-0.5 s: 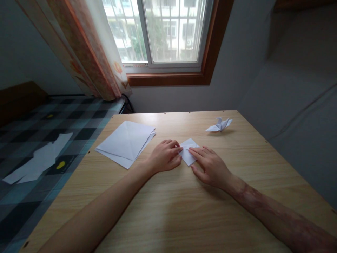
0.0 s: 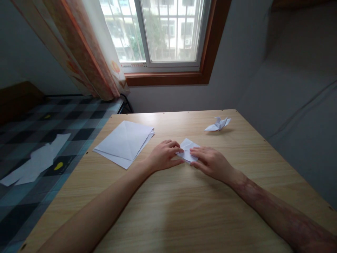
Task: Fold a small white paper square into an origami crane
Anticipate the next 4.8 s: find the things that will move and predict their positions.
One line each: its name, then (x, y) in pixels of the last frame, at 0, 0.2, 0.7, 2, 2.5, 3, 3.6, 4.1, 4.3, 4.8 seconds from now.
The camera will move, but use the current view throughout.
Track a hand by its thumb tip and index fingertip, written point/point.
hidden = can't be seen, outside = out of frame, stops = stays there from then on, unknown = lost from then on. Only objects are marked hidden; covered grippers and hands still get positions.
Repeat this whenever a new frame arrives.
small folded white paper square: (188, 151) (188, 153) (189, 153) (190, 154) (189, 156) (186, 158) stops
left hand: (183, 161)/(183, 154) (182, 156)/(182, 156) (182, 156)/(181, 159) (181, 154)/(187, 155) (182, 158)/(185, 157) (183, 154)/(181, 152) (182, 153)/(182, 151) (182, 153)/(186, 149) (182, 153)/(186, 149) (182, 152)/(183, 146)
right hand: (192, 163)/(189, 155) (193, 161)/(189, 157) (194, 155)/(194, 157) (194, 153)/(196, 153) (194, 157)/(194, 157) (190, 162)/(188, 155) (189, 164)/(185, 156) (189, 164)/(186, 160) stops

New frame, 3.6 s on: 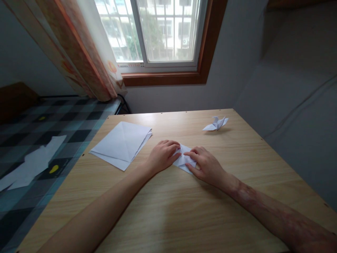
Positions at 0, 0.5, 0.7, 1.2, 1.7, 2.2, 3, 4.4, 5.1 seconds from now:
left hand: (180, 153)/(180, 152) (180, 153)/(184, 149) (180, 153)/(184, 149) (180, 153)/(181, 146) (180, 153)/(183, 148) (180, 153)/(182, 145) (181, 154)/(182, 147) (180, 164)/(186, 149) (181, 155)/(186, 147)

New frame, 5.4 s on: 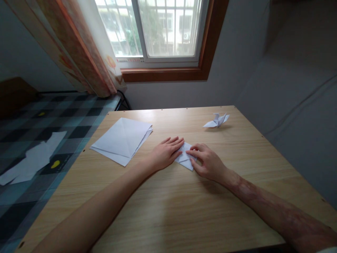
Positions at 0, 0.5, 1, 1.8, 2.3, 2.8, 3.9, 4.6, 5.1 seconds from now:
left hand: (181, 152)/(185, 143) (181, 151)/(187, 143) (181, 153)/(184, 148) (181, 158)/(184, 148) (183, 163)/(187, 157) (183, 176)/(190, 160) (180, 161)/(182, 158) (180, 158)/(182, 159) (179, 159)/(181, 160)
right hand: (191, 159)/(185, 155) (192, 155)/(185, 153) (192, 155)/(184, 154) (192, 155)/(184, 154) (193, 156)/(183, 153) (193, 155)/(182, 152) (193, 157)/(187, 157) (191, 165)/(180, 151) (194, 154)/(188, 141)

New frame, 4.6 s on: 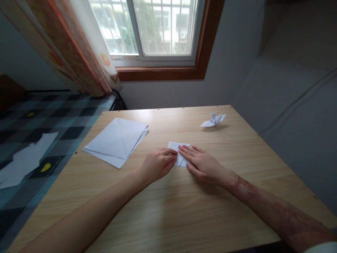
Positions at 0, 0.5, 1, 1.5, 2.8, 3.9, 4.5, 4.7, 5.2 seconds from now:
small folded white paper square: (180, 154) (179, 154) (179, 153) (179, 153) (180, 154) (189, 150) (189, 155) (185, 156) (184, 159)
left hand: (176, 159)/(179, 160) (176, 159)/(178, 160) (175, 161)/(178, 159) (171, 157)/(173, 154) (178, 168)/(179, 154) (182, 156)/(178, 156) (185, 174)/(189, 160) (185, 171)/(185, 160) (182, 166)/(185, 156)
right hand: (188, 165)/(177, 151) (191, 154)/(185, 141) (190, 157)/(182, 144) (190, 157)/(183, 144) (189, 156)/(182, 144) (197, 142)/(197, 142) (191, 149)/(191, 140) (191, 151)/(190, 141) (189, 155)/(188, 147)

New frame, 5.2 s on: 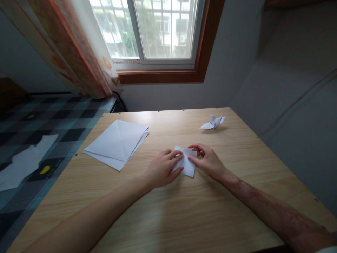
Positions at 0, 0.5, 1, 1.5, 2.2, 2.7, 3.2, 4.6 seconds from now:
left hand: (183, 169)/(186, 158) (180, 163)/(184, 156) (179, 163)/(181, 153) (178, 163)/(183, 151) (178, 163)/(180, 148) (177, 162)/(177, 149) (179, 166)/(178, 148) (179, 165)/(183, 151)
right hand: (189, 157)/(188, 149) (189, 158)/(180, 149) (191, 162)/(178, 151) (191, 156)/(183, 149) (190, 159)/(180, 148) (191, 159)/(185, 147) (193, 156)/(191, 153) (192, 162)/(179, 153)

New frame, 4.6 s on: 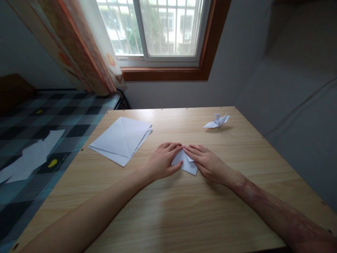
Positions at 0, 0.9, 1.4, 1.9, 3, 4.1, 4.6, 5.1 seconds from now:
small folded white paper square: (186, 161) (187, 160) (187, 160) (189, 157) (186, 151) (181, 149) (185, 146) (187, 148)
left hand: (182, 162)/(186, 149) (182, 162)/(186, 148) (182, 162)/(186, 148) (183, 168)/(192, 166) (187, 170)/(197, 162) (179, 163)/(184, 162) (179, 154)/(179, 157) (185, 157)/(181, 155)
right hand: (195, 161)/(182, 150) (198, 161)/(186, 149) (199, 162)/(190, 160) (198, 157)/(199, 157) (196, 155)/(199, 157) (195, 157)/(186, 145) (194, 153)/(193, 156) (193, 153)/(194, 155)

